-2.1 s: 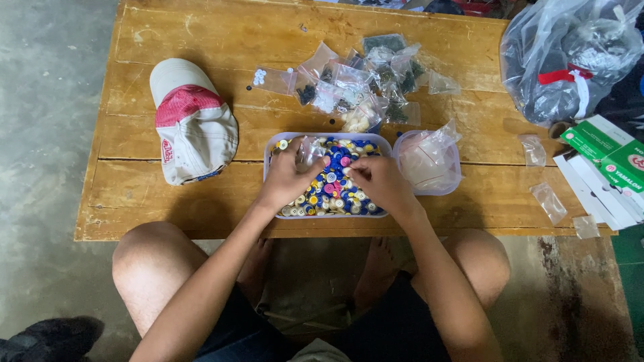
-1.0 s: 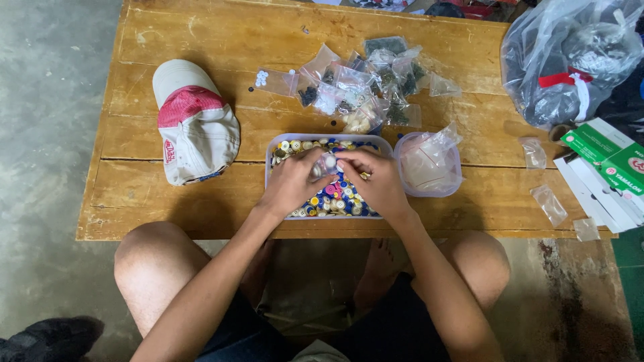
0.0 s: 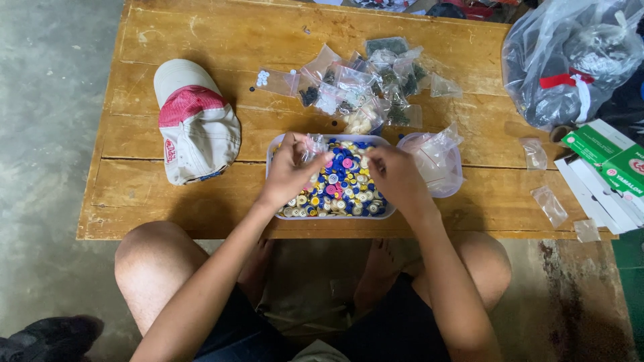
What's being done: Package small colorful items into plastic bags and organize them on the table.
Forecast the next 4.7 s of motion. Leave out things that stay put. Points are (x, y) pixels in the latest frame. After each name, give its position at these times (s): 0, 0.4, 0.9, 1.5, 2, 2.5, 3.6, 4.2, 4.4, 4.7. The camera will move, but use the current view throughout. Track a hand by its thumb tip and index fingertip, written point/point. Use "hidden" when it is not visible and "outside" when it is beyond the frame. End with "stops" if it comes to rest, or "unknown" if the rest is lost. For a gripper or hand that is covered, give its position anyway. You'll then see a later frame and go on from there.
small zip bag of cream buttons: (312, 149) (302, 142) (310, 148) (311, 158) (308, 159) (308, 158) (319, 156) (322, 165) (322, 162) (320, 158)
few cream buttons: hidden hidden (348, 162) (336, 158) (338, 155) (340, 153) (349, 143) (333, 157) (329, 158) hidden
left hand: (326, 157)/(309, 146) (308, 133)/(312, 136) (317, 144)/(321, 146) (330, 161)/(330, 152) (328, 158)/(328, 149) (330, 157)/(329, 150) (335, 160)/(333, 139) (343, 177)/(337, 150) (340, 174)/(333, 146) (337, 160)/(332, 147)
right hand: (367, 160)/(366, 155) (362, 169)/(362, 159) (353, 160)/(351, 154) (344, 161)/(338, 150) (345, 158)/(340, 147) (347, 156)/(342, 144) (350, 150)/(350, 137) (339, 161)/(331, 147) (341, 159)/(331, 144) (336, 164)/(331, 155)

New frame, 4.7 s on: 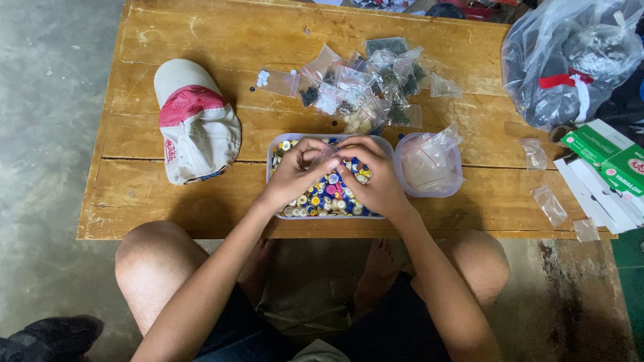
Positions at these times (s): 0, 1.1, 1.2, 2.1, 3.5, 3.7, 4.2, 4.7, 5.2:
small zip bag of cream buttons: (322, 158) (297, 133) (297, 133) (315, 150) (323, 163) (323, 161) (300, 139) (298, 141) (301, 145)
left hand: (339, 160)/(333, 147) (313, 143)/(298, 137) (310, 141)/(294, 135) (327, 163)/(321, 149) (342, 174)/(335, 147) (342, 169)/(335, 145) (315, 142)/(307, 132) (297, 128)/(309, 138) (299, 129)/(314, 144)
right hand: (338, 164)/(333, 154) (338, 173)/(324, 165) (347, 165)/(337, 156) (347, 164)/(347, 157) (342, 156)/(339, 144) (348, 150)/(341, 138) (359, 168)/(355, 160) (350, 175)/(351, 169) (350, 187)/(351, 186)

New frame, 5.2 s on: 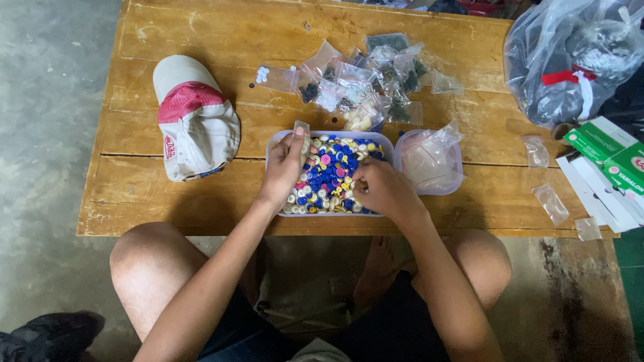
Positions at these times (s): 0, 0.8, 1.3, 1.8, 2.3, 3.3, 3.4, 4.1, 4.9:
small zip bag of cream buttons: (303, 142) (317, 156) (316, 154) (316, 153) (323, 153) (324, 161) (324, 160) (324, 163) (335, 157)
cream button: hidden (346, 173) (335, 160) (333, 156) (351, 141) hidden hidden hidden hidden
left hand: (301, 126)/(316, 141) (335, 157)/(331, 152) (333, 163)/(334, 149) (336, 167)/(331, 152) (327, 143)/(337, 144) (342, 173)/(333, 143) (340, 173)/(332, 143) (347, 177)/(337, 145) (339, 167)/(339, 149)
right hand: (352, 184)/(352, 183) (346, 169)/(342, 166) (339, 163)/(335, 157) (338, 163)/(336, 151) (355, 146)/(356, 135) (340, 160)/(333, 154) (341, 159)/(335, 154) (341, 161)/(340, 156) (351, 146)/(347, 152)

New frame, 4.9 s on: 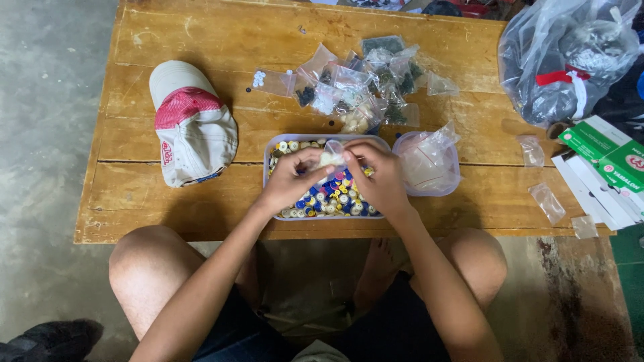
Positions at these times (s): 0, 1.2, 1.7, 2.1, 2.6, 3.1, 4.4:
small zip bag of cream buttons: (330, 161) (326, 163) (297, 143) (301, 151) (314, 178) (314, 183) (313, 188)
left hand: (334, 170)/(334, 152) (331, 163)/(334, 160) (306, 140)/(309, 143) (320, 154)/(316, 148) (324, 195)/(321, 173) (322, 198)/(325, 178) (321, 198)/(324, 194)
right hand: (346, 149)/(342, 155) (344, 156)/(340, 152) (339, 203)/(342, 190) (347, 191)/(343, 186) (342, 186)/(336, 182) (340, 198)/(340, 192) (332, 205)/(331, 197)

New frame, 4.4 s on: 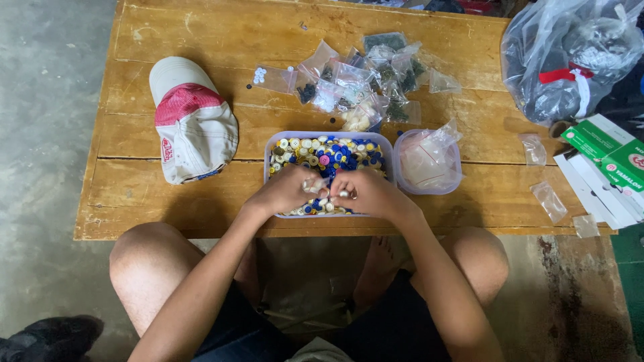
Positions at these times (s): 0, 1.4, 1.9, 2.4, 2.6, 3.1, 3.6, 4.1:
small zip bag of cream buttons: (314, 185) (309, 156) (312, 161) (323, 172) (326, 174) (319, 166) stops
small handful of cream buttons: (344, 193) (348, 158) (351, 151) (347, 145) (339, 145) (339, 144) (328, 153) hidden
left hand: (321, 195)/(325, 191) (328, 162)/(322, 140) (328, 178)/(319, 146) (336, 184)/(328, 158) (336, 184)/(327, 161) (337, 176)/(323, 152) (331, 175)/(317, 150) (332, 174)/(317, 149)
right hand: (333, 203)/(331, 195) (351, 164)/(336, 142) (354, 149)/(345, 131) (353, 141)/(345, 124) (346, 143)/(336, 126) (346, 144)/(334, 127) (335, 152)/(324, 130) (338, 152)/(323, 127)

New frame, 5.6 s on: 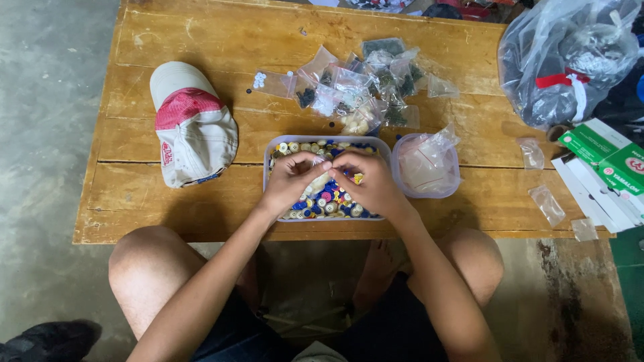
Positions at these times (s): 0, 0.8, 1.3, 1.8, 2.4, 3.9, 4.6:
small zip bag of cream buttons: (318, 178) (345, 110) stops
empty clear zip bag: hidden (435, 149) (423, 145) (394, 151) (349, 162) (359, 176) (352, 175)
left hand: (330, 164)/(327, 163) (314, 165)/(319, 162) (325, 196)/(324, 170) (325, 178)/(322, 170) (340, 162)/(338, 148) (340, 165)/(343, 156) (336, 161)/(338, 156)
right hand: (332, 172)/(327, 170) (352, 107)/(352, 102) (408, 138)/(419, 136) (428, 151)/(427, 155) (371, 156)/(371, 153) (357, 146)/(354, 147) (356, 147)/(357, 148)

